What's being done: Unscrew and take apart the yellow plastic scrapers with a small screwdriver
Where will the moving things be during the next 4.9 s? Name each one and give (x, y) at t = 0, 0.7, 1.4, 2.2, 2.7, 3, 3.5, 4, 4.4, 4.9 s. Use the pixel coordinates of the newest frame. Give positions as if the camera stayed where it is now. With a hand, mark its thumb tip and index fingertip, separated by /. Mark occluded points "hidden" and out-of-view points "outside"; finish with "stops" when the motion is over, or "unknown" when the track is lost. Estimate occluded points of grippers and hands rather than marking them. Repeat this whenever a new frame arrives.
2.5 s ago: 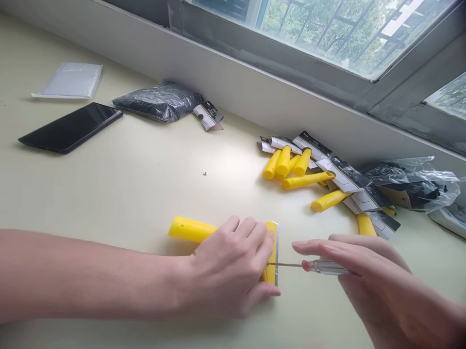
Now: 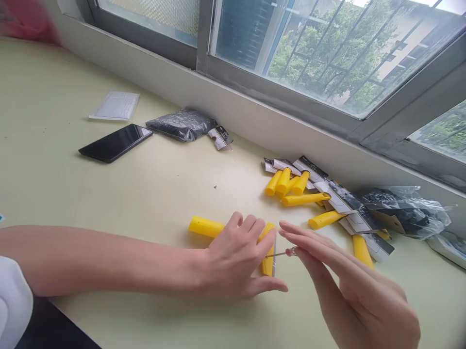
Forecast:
small clear-handled screwdriver: (288, 252) (282, 220) (300, 234) (302, 240) (304, 241) (302, 241) (304, 240) stops
yellow plastic scraper: (220, 231) (233, 249) (215, 258) (188, 264) (193, 263) (193, 262) (216, 257) (205, 260) (204, 261) (211, 258)
left hand: (291, 292)/(272, 245) (294, 224)/(301, 212) (313, 241)/(315, 237) (324, 256)/(333, 245) (314, 254)/(323, 242) (317, 253)/(339, 252) (310, 229)/(323, 235) (327, 248)/(338, 244) (323, 252)/(324, 245) (324, 258)/(323, 250)
right hand: (306, 257)/(289, 241) (261, 246)/(260, 229) (257, 248)/(265, 258) (265, 249)/(261, 262) (263, 248)/(262, 259) (266, 251)/(260, 268) (260, 248)/(263, 258) (264, 248)/(268, 264) (264, 250)/(265, 267) (262, 250)/(269, 270)

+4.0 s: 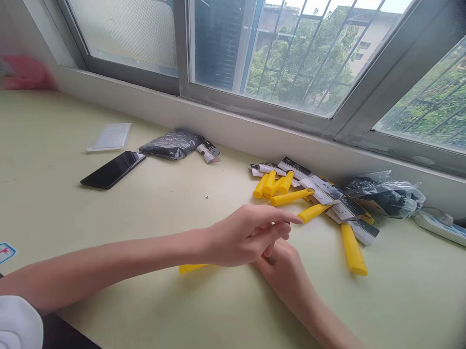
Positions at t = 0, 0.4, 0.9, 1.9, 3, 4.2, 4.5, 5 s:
small clear-handled screwdriver: (281, 230) (282, 229) (280, 232) (282, 230) (278, 230) (232, 195) (225, 183) (208, 207)
yellow plastic scraper: (202, 266) (202, 266) (209, 263) (211, 263) (215, 260) (222, 252) (221, 252) (223, 258)
tiny metal screw: hidden hidden hidden hidden hidden (224, 217) (231, 226) hidden
left hand: (294, 234)/(306, 231) (293, 239)/(296, 234) (293, 244)/(295, 238) (290, 239)/(297, 238) (288, 244)/(284, 233) (249, 189)/(241, 182) (244, 180)/(236, 174) (254, 228)/(251, 226)
right hand: (255, 247)/(260, 261) (256, 249)/(258, 264) (255, 249)/(263, 267) (255, 249)/(266, 265) (249, 249)/(261, 260) (250, 250)/(246, 229) (251, 249)/(246, 230) (258, 249)/(259, 230)

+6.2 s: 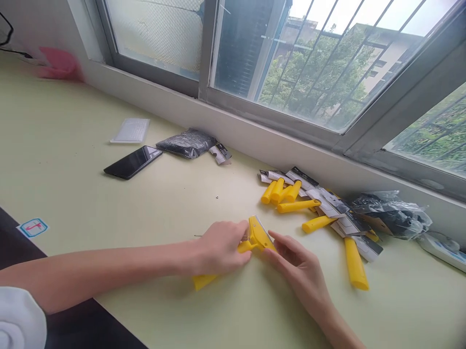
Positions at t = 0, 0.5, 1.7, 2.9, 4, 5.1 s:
small clear-handled screwdriver: (199, 236) (201, 238) (203, 240) (209, 243) (214, 250) (179, 226)
yellow plastic scraper: (242, 248) (244, 250) (220, 285) (241, 285) (258, 291) (214, 251)
yellow plastic clamp plate: (260, 234) (259, 234) (242, 197) (250, 230) (244, 225) (216, 190)
thin metal scraper blade: hidden hidden hidden (266, 232) (252, 225) hidden
left hand: (249, 252)/(242, 244) (252, 254)/(249, 244) (251, 253)/(243, 245) (250, 298)/(242, 282) (240, 314)/(239, 292) (216, 259)/(212, 250)
right hand: (268, 249)/(267, 233) (268, 248)/(264, 243) (252, 205)/(254, 214) (265, 221)/(267, 231) (259, 218)/(261, 227) (205, 187)/(224, 175)

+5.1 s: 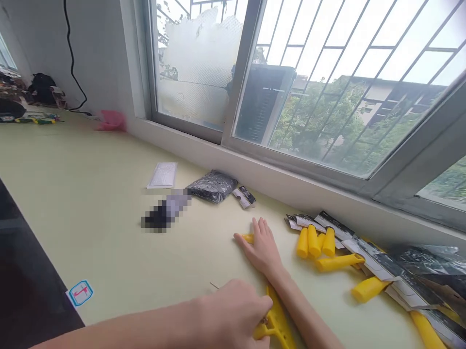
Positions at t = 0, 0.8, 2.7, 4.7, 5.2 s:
small clear-handled screwdriver: (216, 286) hidden (242, 253) stops
yellow plastic scraper: (262, 330) (249, 330) (264, 316) hidden (231, 212)
yellow plastic clamp plate: (247, 238) (238, 220) stops
left hand: (269, 344)/(258, 327) (292, 303)/(271, 270) unknown
right hand: (237, 236)/(253, 220) (293, 307)/(291, 288) outside (350, 302)/(343, 299) (335, 266)/(329, 263)

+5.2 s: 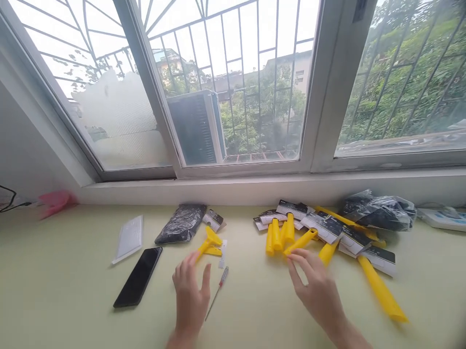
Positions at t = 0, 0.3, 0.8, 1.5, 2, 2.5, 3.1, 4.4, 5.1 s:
small clear-handled screwdriver: (219, 288) (219, 288) (219, 288) (219, 288) (219, 288) (219, 288) (219, 288) (227, 272) (321, 314)
yellow plastic scraper: (270, 240) (272, 243) (304, 284) (337, 321) (281, 286) (283, 286) (278, 280) (304, 338) outside
cardboard packaging card: (265, 221) (266, 221) (281, 283) (278, 310) (304, 299) (295, 292) (327, 277) (232, 230) (232, 230)
left hand: (210, 268)/(204, 255) (281, 294)/(285, 280) (253, 267)/(257, 263) (286, 309)/(279, 293) (271, 281)/(263, 281) (273, 282)/(262, 283) (263, 276)/(253, 274) (276, 301)/(270, 288) (296, 316)/(295, 313)
right hand: (291, 259)/(289, 256) (265, 221)/(271, 220) (303, 288)/(287, 268) outside/(276, 293) (324, 303)/(305, 279) (316, 295)/(306, 292) (341, 288)/(340, 295) (235, 275)/(235, 277) (333, 311)/(325, 317)

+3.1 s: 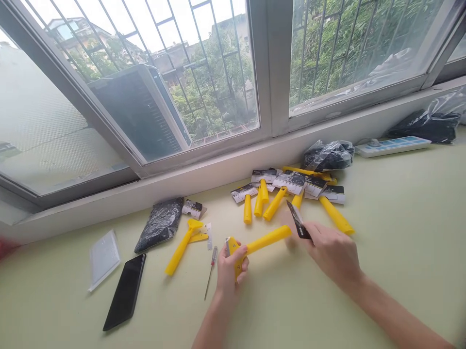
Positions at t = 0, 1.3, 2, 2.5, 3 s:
small clear-handled screwdriver: (211, 269) (212, 255) (293, 256) (291, 258) (271, 246)
yellow plastic scraper: (259, 243) (287, 281) (307, 302) (301, 300) (308, 297)
cardboard packaging card: (299, 225) (213, 214) stops
left hand: (246, 245)/(239, 246) (261, 261)/(256, 252) (279, 266)/(279, 263) (278, 267)/(280, 267) (272, 264)/(275, 259)
right hand: (309, 230)/(310, 235) (222, 254)/(222, 255) (304, 251)/(300, 257) (302, 258)/(296, 262) (278, 240)/(270, 228)

